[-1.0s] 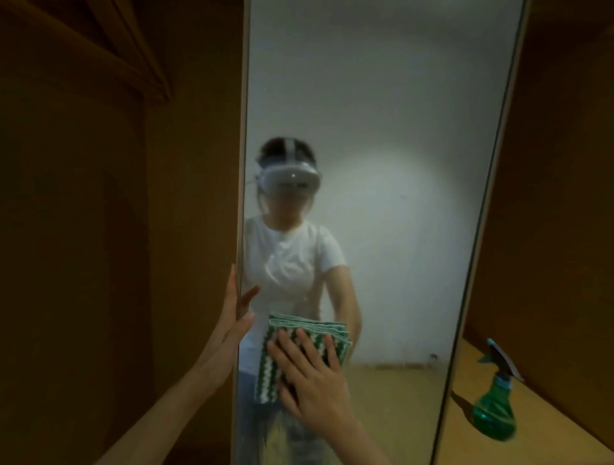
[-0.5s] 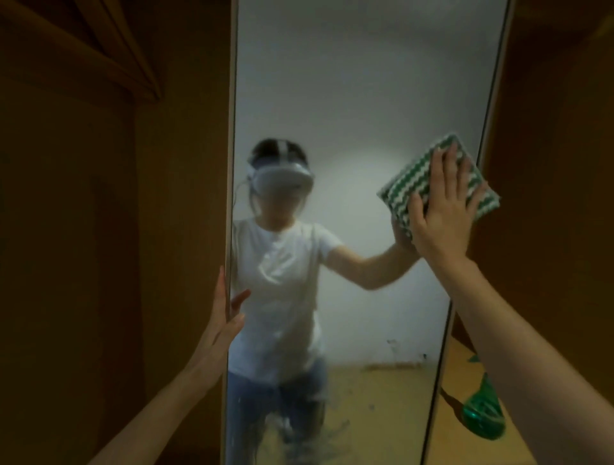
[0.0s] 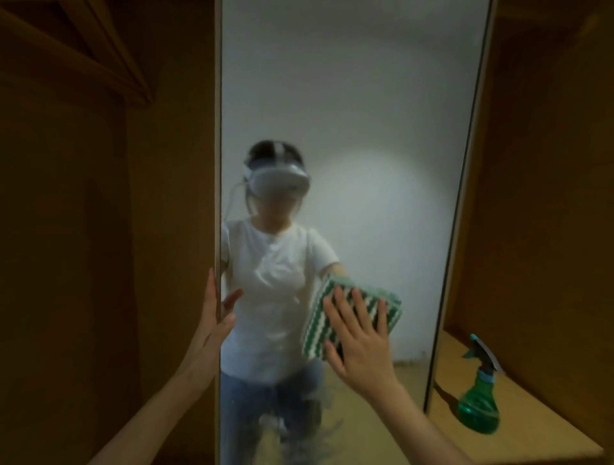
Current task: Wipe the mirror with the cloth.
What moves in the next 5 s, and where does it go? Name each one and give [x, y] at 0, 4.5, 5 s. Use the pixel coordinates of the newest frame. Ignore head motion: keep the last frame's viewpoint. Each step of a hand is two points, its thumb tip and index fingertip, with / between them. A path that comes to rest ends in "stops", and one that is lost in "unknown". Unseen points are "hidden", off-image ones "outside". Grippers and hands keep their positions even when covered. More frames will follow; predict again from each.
green and white striped cloth: [349, 319] [266, 377] [315, 382]
left hand: [243, 319]/[217, 263] [221, 355]/[220, 330] [195, 391]/[205, 354]
right hand: [324, 336]/[325, 295] [235, 404]/[228, 353] [300, 397]/[291, 355]

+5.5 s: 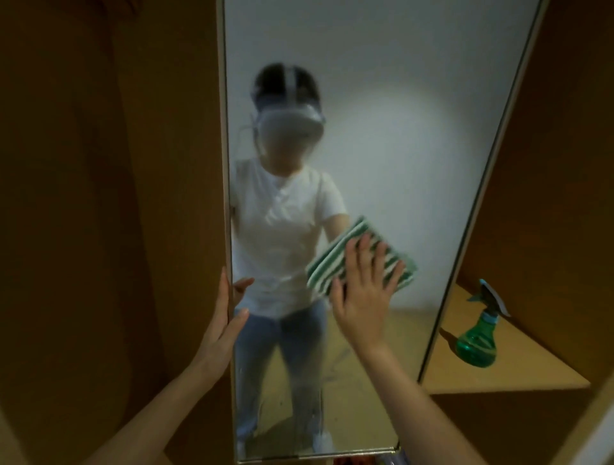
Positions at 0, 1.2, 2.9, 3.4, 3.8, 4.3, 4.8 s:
green and white striped cloth: [362, 266] [397, 339] [373, 289] [281, 303] [273, 402] [305, 418] [273, 355]
right hand: [336, 274]/[359, 236] [386, 343]/[408, 315] [347, 290]/[370, 255] [253, 320]/[251, 281] [252, 418]/[242, 388] [281, 423]/[278, 398] [245, 363]/[240, 336]

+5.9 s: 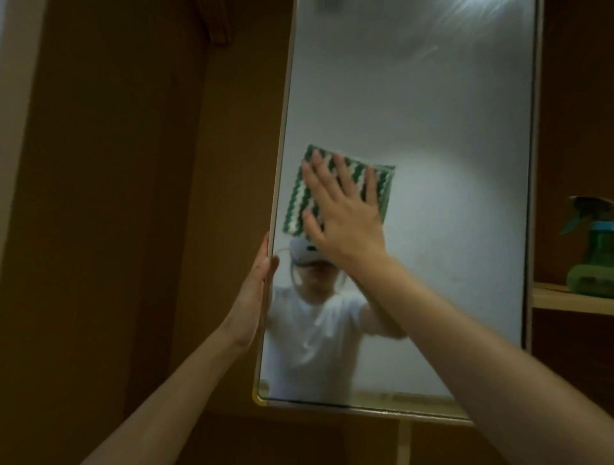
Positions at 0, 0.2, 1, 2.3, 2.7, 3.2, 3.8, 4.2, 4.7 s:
green and white striped cloth: [339, 197] [315, 308] [451, 158] [424, 206] [374, 389] [501, 164] [375, 367] [496, 263] [439, 283]
left hand: [273, 251]/[277, 226] [271, 257]/[288, 235] [284, 252]/[271, 228] [305, 263]/[263, 227] [301, 265]/[266, 228] [294, 259]/[264, 228] [300, 258]/[268, 228] [308, 265]/[264, 226] [300, 264]/[264, 228]
right hand: [304, 209]/[307, 162] [281, 328]/[275, 277] [417, 153]/[439, 111] [388, 217]/[395, 169] [345, 417]/[327, 364] [471, 153]/[492, 113] [345, 389]/[329, 336] [460, 267]/[465, 218] [403, 293]/[412, 244]

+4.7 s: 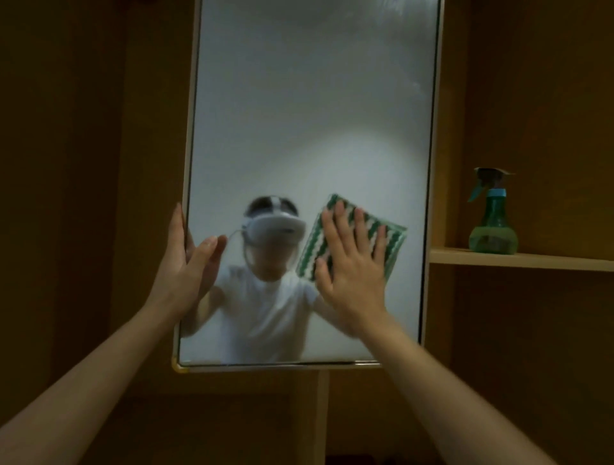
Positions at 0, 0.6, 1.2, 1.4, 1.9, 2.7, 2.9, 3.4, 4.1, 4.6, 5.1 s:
green and white striped cloth: [351, 245] [410, 225] [360, 313] [385, 322] [419, 189] [319, 215] [268, 240] [245, 343] [401, 339] [408, 337] [404, 371]
left hand: [214, 231]/[177, 196] [214, 233]/[176, 194] [216, 232]/[176, 194] [218, 232]/[176, 194] [216, 233]/[177, 196] [190, 231]/[183, 209] [193, 231]/[188, 208] [189, 231]/[182, 206] unknown
right hand: [319, 256]/[328, 210] [385, 229]/[393, 187] [330, 329]/[331, 283] [358, 337]/[351, 293] [396, 189]/[410, 151] [284, 227]/[294, 183] [233, 255]/[237, 206] [207, 361]/[216, 311] [366, 343]/[397, 301] [388, 354]/[389, 316] [373, 316]/[378, 327]

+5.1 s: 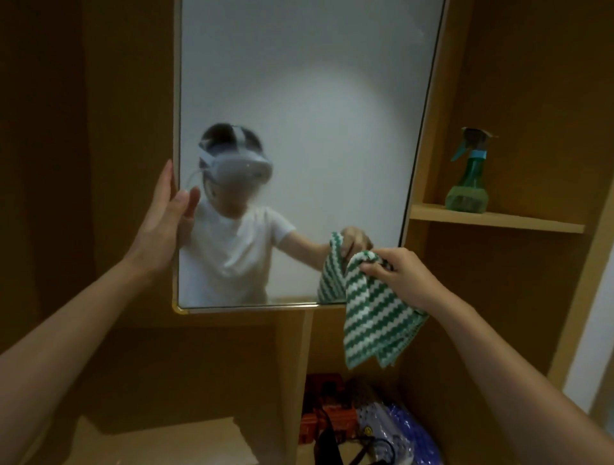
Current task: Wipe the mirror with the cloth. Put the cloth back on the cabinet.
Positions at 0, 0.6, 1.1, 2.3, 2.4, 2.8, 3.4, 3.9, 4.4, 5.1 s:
green and white striped cloth: [378, 310] [360, 84] outside outside outside outside [546, 163] [508, 200] [504, 214] [504, 214]
left hand: [190, 186]/[171, 156] [192, 66]/[172, 44] outside outside outside/[590, 18] [524, 102]/[502, 105] [456, 162]/[433, 164] [448, 190]/[423, 195] [529, 203]/[513, 210] [509, 213]/[485, 204]
right hand: [355, 265]/[359, 275] [305, 63]/[336, 49] outside outside outside outside [528, 138]/[518, 147] [500, 202]/[485, 210] [535, 212]/[531, 220] [517, 207]/[518, 206]

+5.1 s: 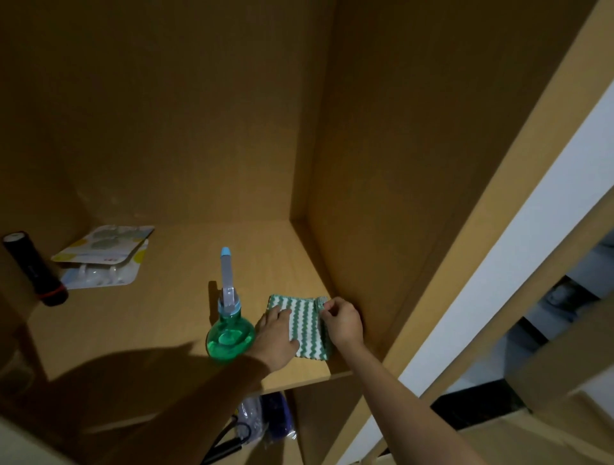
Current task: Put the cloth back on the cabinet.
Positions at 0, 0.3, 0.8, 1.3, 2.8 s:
left hand: [296, 335]/[289, 301] [293, 333]/[286, 299] [282, 328]/[280, 307] [287, 336]/[278, 298] [285, 361]/[278, 310]
right hand: [325, 308]/[324, 311] [322, 292]/[320, 296] [323, 311]/[327, 311] [317, 315]/[331, 308] [317, 364]/[323, 329]

